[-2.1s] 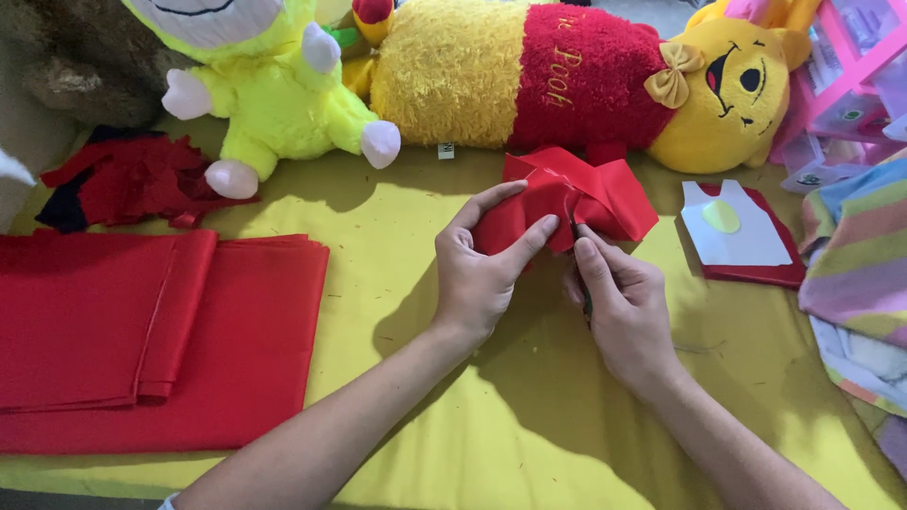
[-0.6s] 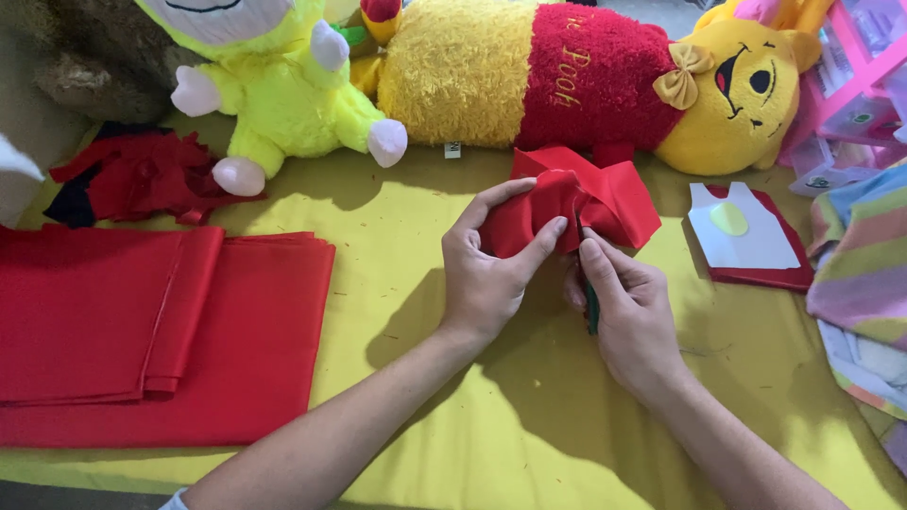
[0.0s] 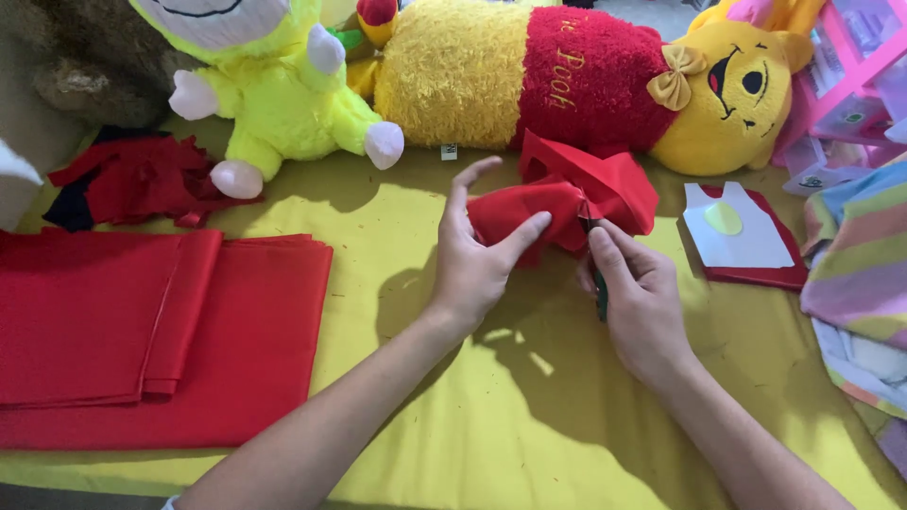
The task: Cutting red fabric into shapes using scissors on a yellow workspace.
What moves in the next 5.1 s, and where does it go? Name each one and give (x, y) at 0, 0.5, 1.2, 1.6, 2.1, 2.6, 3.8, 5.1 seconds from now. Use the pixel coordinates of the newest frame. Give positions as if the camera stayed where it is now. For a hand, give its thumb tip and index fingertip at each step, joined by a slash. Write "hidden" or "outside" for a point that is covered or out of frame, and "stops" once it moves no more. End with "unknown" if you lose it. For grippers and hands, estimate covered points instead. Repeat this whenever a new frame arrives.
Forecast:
partly cut red fabric piece: (564, 198) (580, 211) (571, 226) (558, 227) (555, 226) (559, 223) (563, 229) (554, 239)
left hand: (542, 218)/(497, 161) (556, 214)/(536, 217) (558, 248)/(556, 225) (538, 221)/(517, 200) (534, 252)/(540, 205) (542, 256)/(556, 229) (544, 261)/(563, 212) (541, 284)/(570, 230)
right hand: (597, 233)/(581, 215) (585, 245)/(583, 229) (567, 264)/(567, 266) (587, 281)/(570, 310) (589, 251)/(568, 263) (583, 262)/(563, 257) (592, 265)/(573, 249) (587, 273)/(568, 254)

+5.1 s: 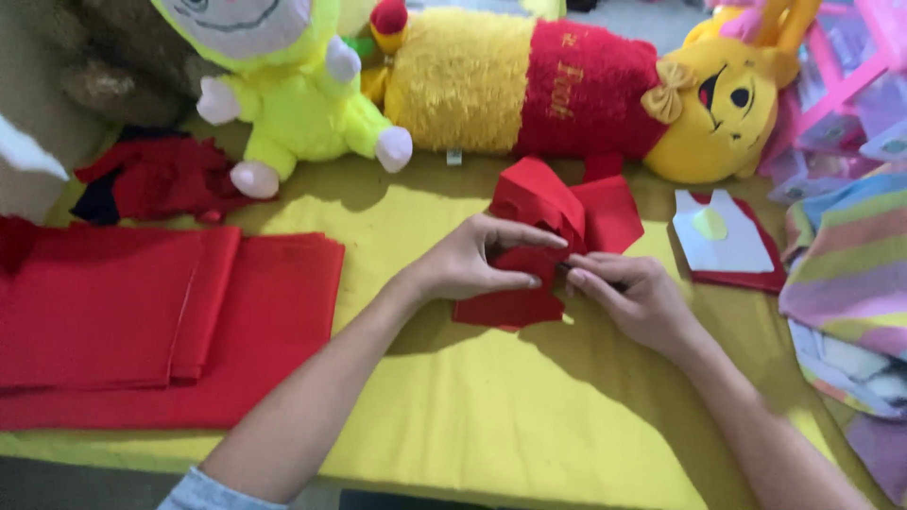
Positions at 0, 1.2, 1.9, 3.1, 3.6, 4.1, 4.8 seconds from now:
small dark thread snips: (592, 276) (583, 267) stops
left hand: (537, 284)/(564, 235) (544, 280)/(566, 233) (545, 277)/(568, 228) (543, 280)/(567, 231) (544, 282)/(568, 231) (545, 283)/(570, 231) (561, 268)/(578, 214)

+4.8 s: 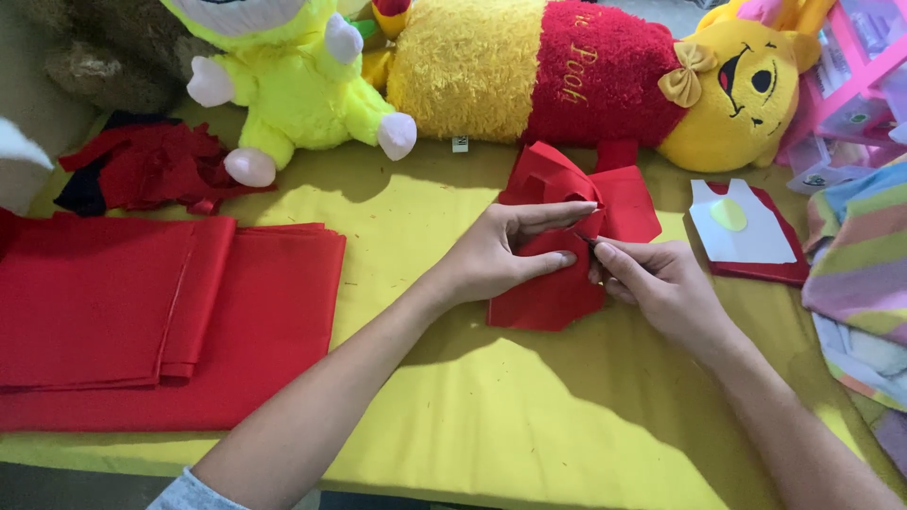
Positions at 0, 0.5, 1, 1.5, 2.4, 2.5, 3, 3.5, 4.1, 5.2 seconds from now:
partly cut red fabric piece: (570, 232) (574, 220) (570, 219) (570, 220) (568, 221) (570, 220) (572, 229) (572, 221) (573, 218) (580, 215)
small dark thread snips: (601, 252) (602, 246) (601, 245) (601, 246) (598, 241) (600, 240) (613, 259) (634, 237) (654, 236) (638, 246)
left hand: (577, 259)/(595, 201) (572, 243)/(573, 224) (577, 240)/(578, 230) (577, 237)/(578, 228) (572, 237)/(573, 225) (570, 237)/(572, 222) (583, 284)/(581, 202) (556, 224)/(548, 171) (570, 216)/(531, 139) (583, 228)/(582, 193)
right hand: (605, 252)/(584, 234) (608, 245)/(589, 226) (600, 248)/(586, 231) (602, 250)/(591, 233) (611, 243)/(591, 228) (614, 241)/(591, 226) (582, 265)/(579, 248) (611, 241)/(608, 240) (611, 236)/(616, 235) (604, 243)/(602, 245)

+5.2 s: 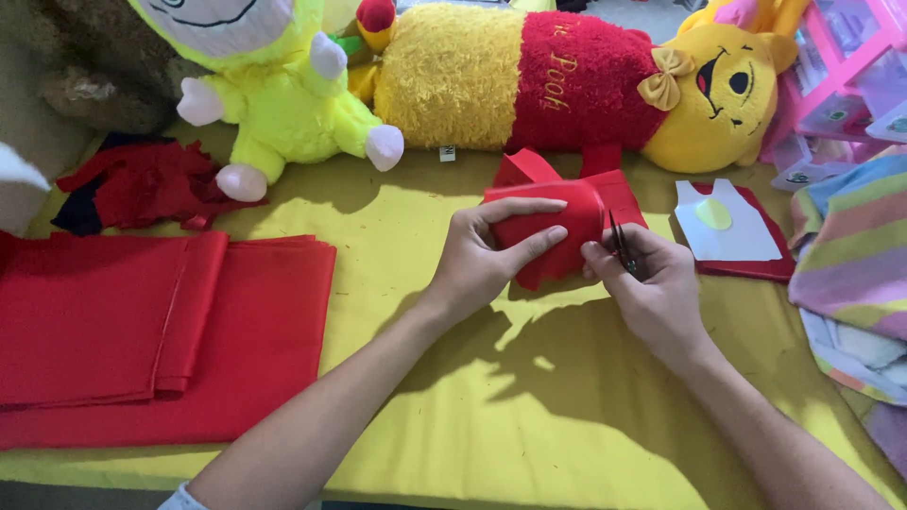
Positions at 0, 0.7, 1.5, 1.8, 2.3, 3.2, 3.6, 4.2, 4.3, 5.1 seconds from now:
small dark thread snips: (622, 248) (626, 238) (624, 242) (611, 248) (594, 258) (593, 259) (596, 243) (599, 235) (603, 242) (612, 246)
left hand: (566, 232)/(563, 198) (542, 240)/(546, 186) (537, 250)/(561, 243) (540, 238)/(539, 213) (543, 243)/(546, 222) (540, 246)/(546, 225) (550, 215)/(524, 144) (561, 224)/(534, 225) (566, 230)/(539, 230) (563, 250)/(564, 250)
right hand: (589, 247)/(588, 249) (594, 241)/(591, 232) (592, 241)/(589, 236) (586, 246)/(574, 233) (584, 261)/(566, 239) (585, 263)/(569, 245) (595, 255)/(584, 230) (598, 243)/(593, 220) (576, 248)/(586, 218) (586, 254)/(593, 214)

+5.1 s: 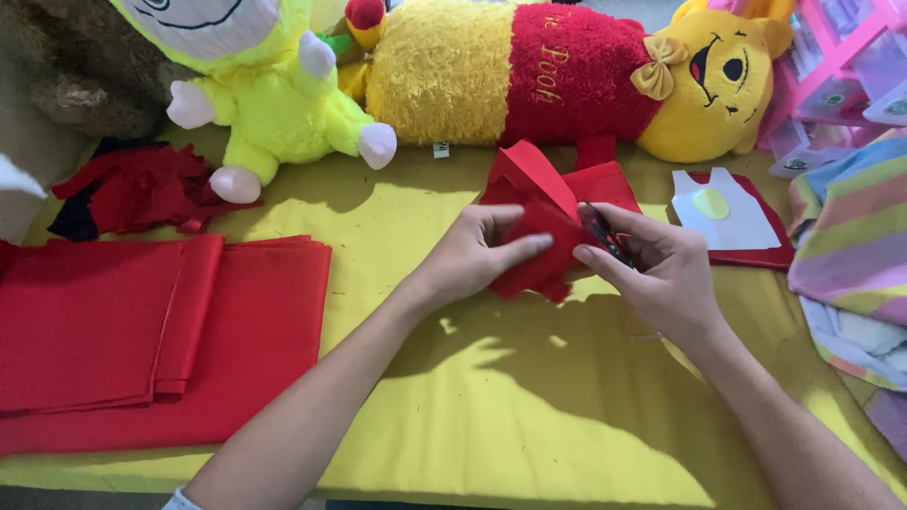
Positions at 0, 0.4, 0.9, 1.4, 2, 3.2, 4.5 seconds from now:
left hand: (559, 242)/(559, 243) (546, 241)/(564, 231) (547, 245)/(564, 230) (550, 226)/(541, 199) (566, 233)/(577, 236) (567, 244)/(584, 242) (562, 232)/(569, 225)
right hand: (582, 247)/(588, 206) (591, 245)/(596, 208) (589, 239)/(583, 210) (597, 230)/(596, 200) (586, 242)/(582, 210) (579, 243)/(574, 217) (605, 227)/(590, 210)

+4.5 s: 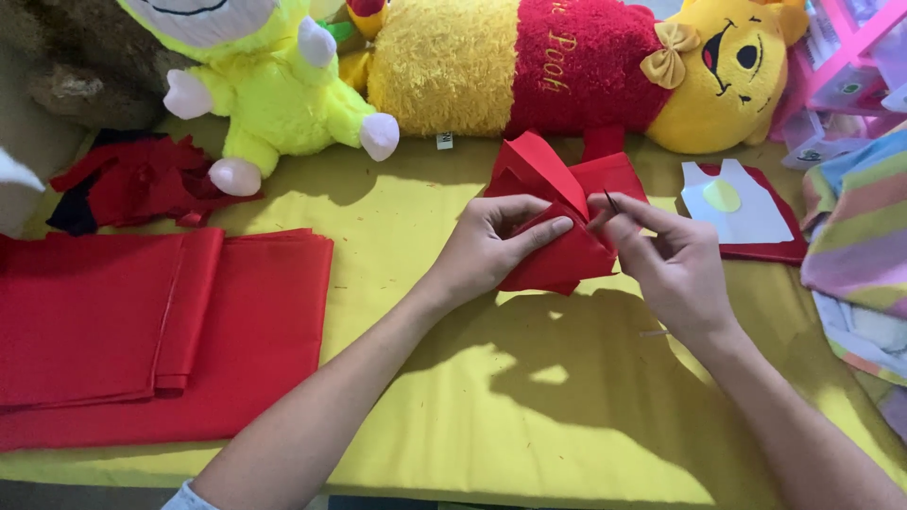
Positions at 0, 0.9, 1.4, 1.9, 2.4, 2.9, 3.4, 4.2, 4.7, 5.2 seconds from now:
small dark thread snips: (621, 220) (631, 225) (615, 233) (609, 235) (597, 247) stops
left hand: (568, 225)/(576, 218) (541, 204)/(515, 149) (554, 238)/(562, 217) (549, 231)/(566, 216) (557, 228)/(510, 168) (553, 230)/(508, 172) (552, 229)/(510, 172) (552, 232)/(511, 174) stops
right hand: (612, 220)/(597, 202) (605, 225)/(603, 226) (589, 236)/(587, 230) (582, 238)/(575, 216) (580, 249)/(565, 223) stops

